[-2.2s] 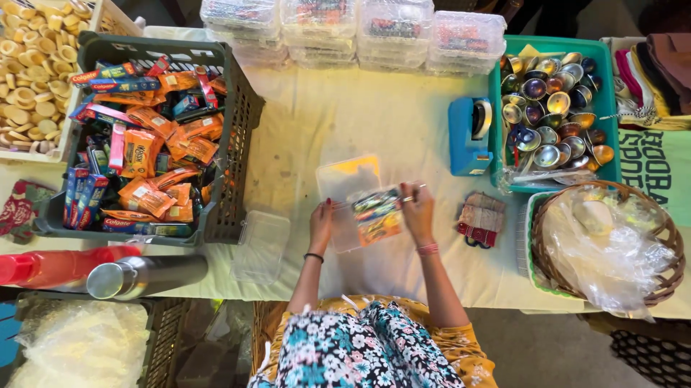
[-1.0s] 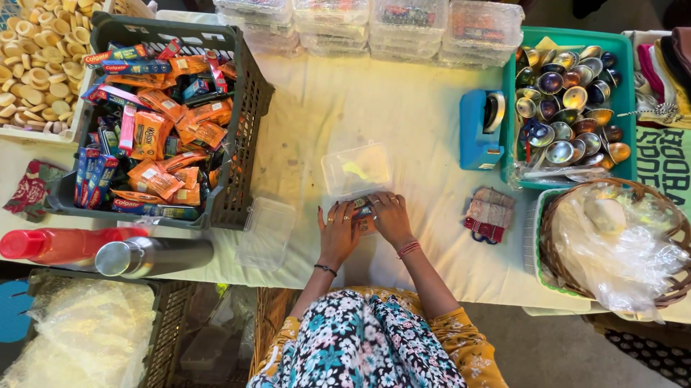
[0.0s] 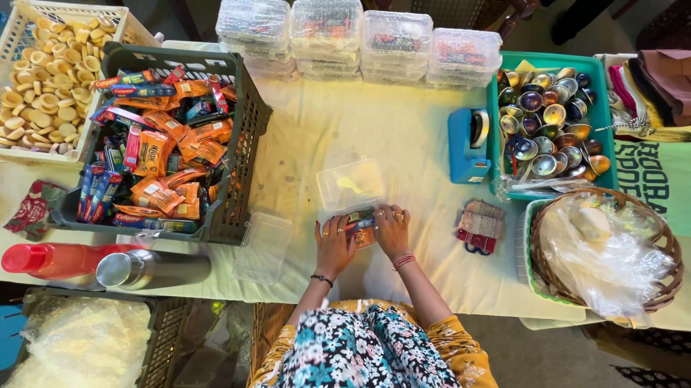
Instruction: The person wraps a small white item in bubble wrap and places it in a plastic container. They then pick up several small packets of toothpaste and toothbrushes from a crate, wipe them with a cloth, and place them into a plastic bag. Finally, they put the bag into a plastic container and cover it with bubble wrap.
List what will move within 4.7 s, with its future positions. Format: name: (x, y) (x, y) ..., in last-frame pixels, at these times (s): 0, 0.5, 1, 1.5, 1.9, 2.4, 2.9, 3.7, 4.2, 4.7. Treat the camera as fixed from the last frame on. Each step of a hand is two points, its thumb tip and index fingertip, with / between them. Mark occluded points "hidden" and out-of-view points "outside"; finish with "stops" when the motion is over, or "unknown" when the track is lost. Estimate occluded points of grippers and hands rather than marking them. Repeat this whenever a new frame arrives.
clear plastic box with toiletry packets: (360, 226) (358, 226) (361, 228) (366, 228) (366, 226) (368, 216) (371, 213) (359, 199) stops
left hand: (355, 238)/(345, 216) (352, 236)/(340, 215) (316, 207)/(313, 198) (353, 235)/(342, 216) (352, 238)/(329, 219) (354, 229)/(331, 208) (321, 234)/(312, 210) (194, 310)/(156, 325) (131, 340)/(112, 339) (102, 342)/(68, 363)
right hand: (378, 218)/(375, 211) (378, 216)/(392, 203) (400, 204)/(393, 206) (391, 211)/(391, 210) (392, 210)/(392, 207) (399, 208)/(398, 203) (404, 210)/(404, 206) (419, 208)/(412, 212) (420, 241)/(412, 244) (412, 255)/(407, 257)

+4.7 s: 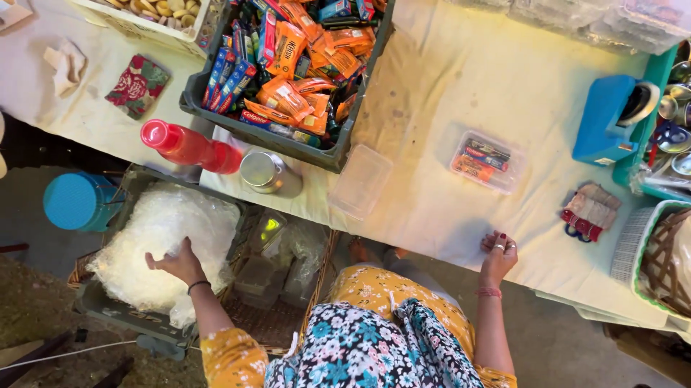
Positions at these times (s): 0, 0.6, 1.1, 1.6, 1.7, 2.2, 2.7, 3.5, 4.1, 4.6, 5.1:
clear bubble wrap sheet: hidden (172, 244) (258, 247) (263, 244) (263, 231) (309, 230) (310, 227) (425, 217) (458, 194) (475, 185) (461, 191)
left hand: (183, 238)/(151, 249) (188, 247)/(162, 246) (286, 262)/(279, 246) (232, 274)/(221, 251) (233, 273)/(220, 257) (242, 262)/(216, 251) (303, 251)/(298, 239) (392, 214)/(395, 204) (386, 188)/(399, 180) (435, 196)/(409, 179) (406, 202)/(404, 195)
right hand: (505, 232)/(496, 232) (393, 216)/(390, 214) (281, 241)/(286, 223) (292, 234)/(286, 222) (304, 228)/(294, 215) (338, 230)/(332, 216) (328, 235)/(322, 226) (472, 240)/(476, 236) (527, 227)/(530, 215) (531, 215)/(544, 206) (510, 210)/(532, 219)

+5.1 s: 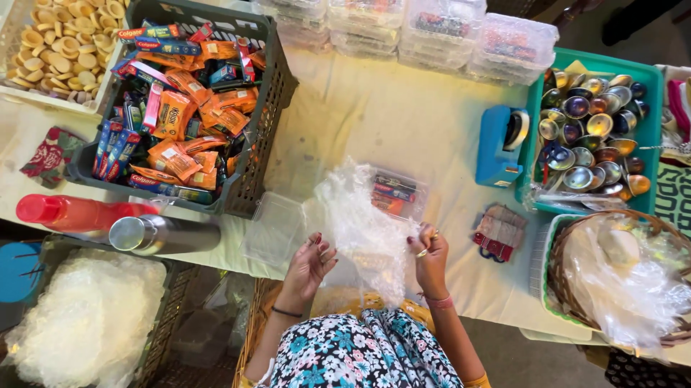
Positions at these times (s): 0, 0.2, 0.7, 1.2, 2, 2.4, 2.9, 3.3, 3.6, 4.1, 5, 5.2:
clear bubble wrap sheet: (365, 226) (361, 244) (349, 239) (374, 207) (404, 188) (381, 210) (412, 193) (363, 185) (372, 203) (384, 212) (370, 215) (367, 214)
clear bubble wrap sheet: hidden hidden (264, 282) (277, 283) (236, 299) (238, 310) stops
left hand: (316, 242)/(317, 234) (340, 250)/(338, 241) (261, 255)/(263, 233) (243, 292)/(243, 287) (249, 317)/(248, 323) (358, 234)/(317, 183) (363, 186)/(361, 190) (375, 226)/(378, 222) (405, 279)/(409, 268) (345, 235)/(339, 218) (300, 217)/(303, 216) (299, 216)/(300, 219)
right hand: (409, 241)/(428, 248) (384, 248)/(401, 256) (402, 233)/(420, 224) (424, 204)/(424, 203) (447, 207)/(448, 211) (437, 219)/(431, 218) (475, 204)/(471, 201) (426, 212)/(436, 209) (409, 229)/(415, 207) (428, 230)/(431, 213) (435, 245)/(430, 221) (433, 236)/(431, 227)

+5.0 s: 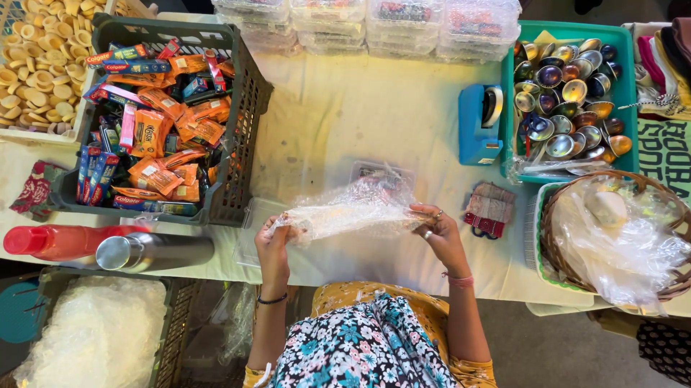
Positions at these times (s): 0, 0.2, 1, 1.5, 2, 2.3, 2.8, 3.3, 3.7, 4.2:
clear bubble wrap sheet: (354, 210) (351, 209) (399, 211) (392, 218) (367, 205) (365, 199) (369, 210) (369, 201) stops
left hand: (285, 220)/(288, 219) (284, 220)/(286, 223) (309, 252)/(337, 198) (318, 234)/(320, 230) (276, 196)/(276, 193) (286, 187)/(290, 183) (316, 227)/(312, 232) (371, 243)/(352, 204) (348, 214)/(337, 203) (319, 182)/(319, 187)
right hand: (422, 231)/(414, 208) (419, 222)/(416, 214) (474, 196)/(461, 186) (452, 226)/(454, 215) (454, 210)/(452, 201) (428, 202)/(421, 201) (430, 214)/(426, 209) (412, 203)/(433, 180) (360, 219)/(358, 188) (362, 216)/(361, 187)

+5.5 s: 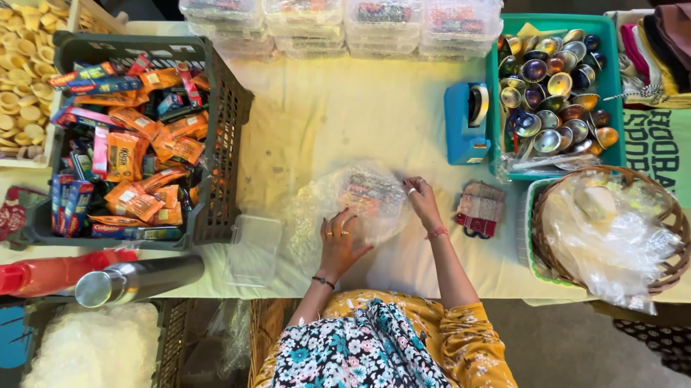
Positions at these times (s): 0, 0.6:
clear plastic box with toiletry packets: (371, 196) (399, 205)
left hand: (372, 247)/(354, 218) (357, 229)/(363, 219)
right hand: (406, 186)/(403, 185) (427, 201)/(426, 196)

